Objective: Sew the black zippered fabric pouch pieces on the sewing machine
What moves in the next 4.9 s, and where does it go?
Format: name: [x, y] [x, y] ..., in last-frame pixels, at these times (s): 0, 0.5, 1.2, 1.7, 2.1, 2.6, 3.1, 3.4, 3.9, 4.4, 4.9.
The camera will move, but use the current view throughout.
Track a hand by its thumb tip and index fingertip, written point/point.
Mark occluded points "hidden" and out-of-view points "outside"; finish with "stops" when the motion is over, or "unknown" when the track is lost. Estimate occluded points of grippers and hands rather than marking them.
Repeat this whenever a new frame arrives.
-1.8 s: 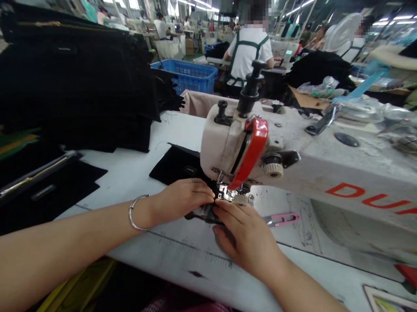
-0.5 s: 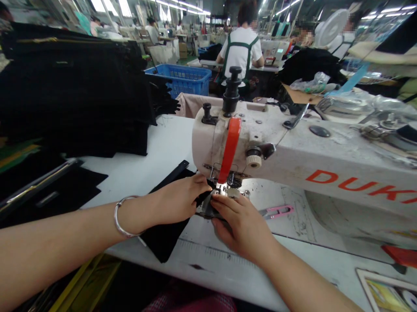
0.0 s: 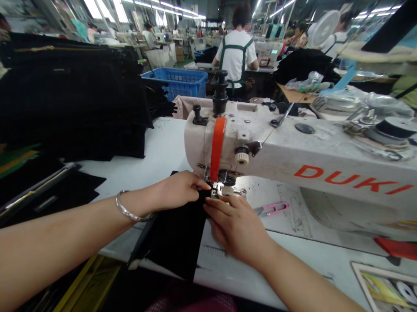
black zippered fabric pouch: [176, 232] [184, 214] [184, 219] [185, 208] [188, 189] [189, 170] [188, 159] [188, 158] [179, 163] [171, 208] [174, 193]
left hand: [194, 197]/[210, 198] [199, 269]/[209, 217] [188, 276]/[201, 275] [188, 257]/[201, 259] [195, 227]/[205, 228] [203, 200]/[209, 201] [207, 182]/[210, 185] [207, 182]/[213, 184] [207, 187]/[210, 190] [203, 243]/[211, 219] [196, 222]/[209, 211]
right hand: [215, 223]/[202, 208] [216, 255]/[204, 244] [209, 290]/[197, 284] [208, 275]/[197, 263] [211, 247]/[202, 233] [217, 217]/[210, 205] [217, 210]/[211, 195] [216, 210]/[211, 196] [216, 210]/[211, 197] [223, 211]/[213, 205] [223, 214]/[209, 204]

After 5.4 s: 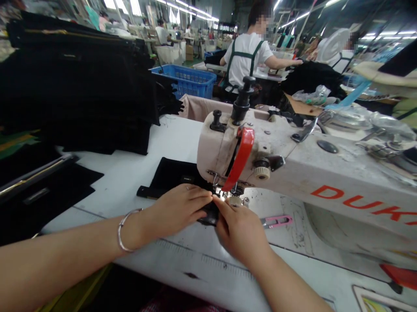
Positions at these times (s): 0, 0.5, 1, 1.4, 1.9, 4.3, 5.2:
black zippered fabric pouch: [179, 179] [181, 176] [182, 171] [180, 168] [177, 170] outside hidden
black zippered fabric pouch: [36, 196] [36, 196] [36, 196] [36, 196] [36, 196] [35, 200] outside
left hand: [207, 212]/[215, 201] [205, 206]/[209, 204] [209, 197]/[213, 197] [210, 195]/[213, 195] [209, 192]/[212, 194] [28, 163]/[20, 162] [105, 306]/[134, 262]
right hand: [223, 217]/[213, 199] [224, 210]/[223, 211] [223, 208]/[216, 204] [224, 206]/[217, 200] [224, 206]/[216, 199] [227, 212]/[223, 202] [157, 304]/[152, 305]

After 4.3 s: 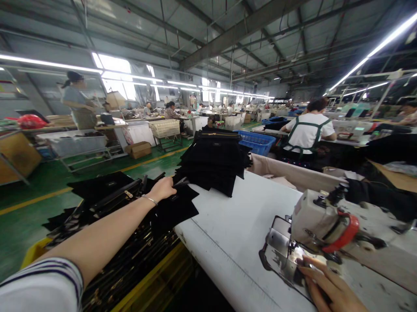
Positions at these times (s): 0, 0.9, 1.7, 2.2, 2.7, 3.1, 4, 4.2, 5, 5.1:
black zippered fabric pouch: [173, 206] outside outside outside [261, 240] [267, 239] [269, 237] [268, 236] [276, 240] [282, 239]
left hand: [177, 185]/[174, 183] [256, 289]/[258, 274] [266, 296]/[264, 288] [265, 286]/[259, 287] [290, 238]/[290, 236] [282, 257]/[295, 256] [285, 256]/[300, 258] [286, 256]/[300, 258] [249, 219]/[264, 211] [272, 272]/[287, 263]
right hand: [309, 286]/[302, 271] outside outside outside [290, 272]/[282, 269] [299, 282]/[286, 271] [300, 284]/[287, 272] [302, 283]/[287, 271] [302, 287]/[286, 272] [316, 303]/[294, 277]

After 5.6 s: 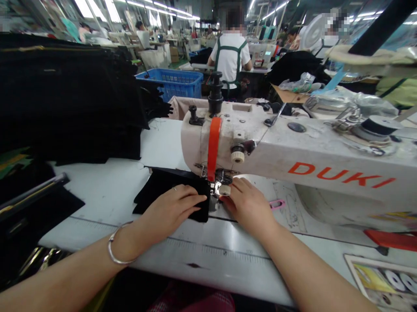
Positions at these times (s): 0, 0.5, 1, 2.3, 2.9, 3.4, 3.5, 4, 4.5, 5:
black zippered fabric pouch: [173, 192] [174, 191] [174, 184] [175, 173] [172, 162] [171, 163] [164, 176] [176, 244] [184, 217] [184, 221]
left hand: [195, 207]/[206, 197] [196, 217]/[211, 209] [198, 212]/[208, 207] [201, 199]/[208, 200] [205, 183]/[208, 183] [201, 183]/[209, 185] [196, 185]/[207, 188] [195, 197]/[204, 203] [198, 271]/[207, 217] [192, 287]/[210, 269]
right hand: [222, 199]/[223, 197] [208, 228]/[211, 232] [211, 223]/[207, 223] [213, 219]/[206, 206] [213, 217]/[206, 202] [213, 216]/[206, 204] [213, 214]/[206, 205] [217, 218]/[204, 207] [214, 261]/[211, 258] [211, 286]/[202, 286]

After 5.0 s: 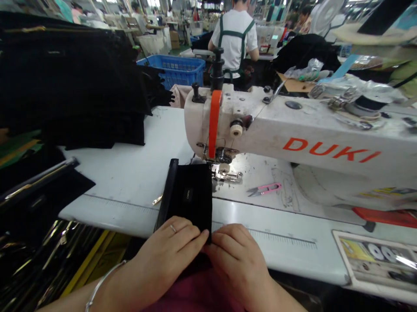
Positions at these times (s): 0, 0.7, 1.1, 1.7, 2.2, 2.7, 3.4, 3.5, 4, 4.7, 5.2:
black zippered fabric pouch: [187, 198] [188, 197] [184, 192] [187, 169] [186, 152] [185, 140] [181, 141] [172, 174] [175, 187] [174, 161] [182, 149]
left hand: [194, 250]/[210, 238] [197, 247]/[207, 241] [189, 239]/[201, 238] [195, 206]/[202, 208] [201, 185]/[207, 186] [205, 168]/[209, 170] [204, 170]/[210, 170] [204, 181]/[208, 179] [204, 217]/[212, 203] [204, 189]/[210, 180] [198, 179]/[203, 177]
right hand: [211, 250]/[203, 249] [214, 254]/[206, 254] [209, 245]/[200, 239] [209, 217]/[201, 211] [214, 197]/[208, 188] [214, 193]/[209, 183] [215, 192]/[208, 183] [215, 192]/[208, 183] [222, 197]/[209, 194] [221, 193]/[210, 181] [226, 180]/[228, 185]

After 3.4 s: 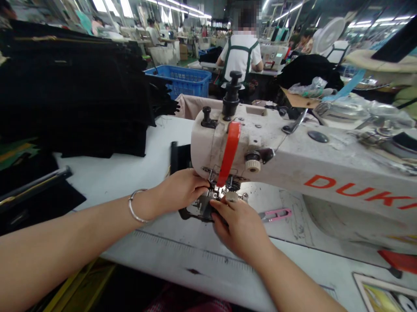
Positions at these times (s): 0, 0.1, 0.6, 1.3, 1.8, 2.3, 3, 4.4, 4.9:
black zippered fabric pouch: [184, 160] [172, 197] [174, 213] [176, 182] [185, 169] [177, 173] [175, 168] [84, 265] hidden
left hand: [207, 189]/[213, 189] [206, 202]/[211, 199] [205, 247]/[214, 230] [206, 211]/[213, 202] [200, 199]/[205, 197] [207, 201]/[210, 201] [208, 192]/[212, 194] [110, 278]/[130, 253] outside
right hand: [217, 215]/[211, 203] [218, 216]/[211, 204] [225, 222]/[211, 218] [224, 216]/[212, 202] [231, 203]/[232, 207] [221, 211]/[213, 207] [223, 208]/[215, 200] unknown

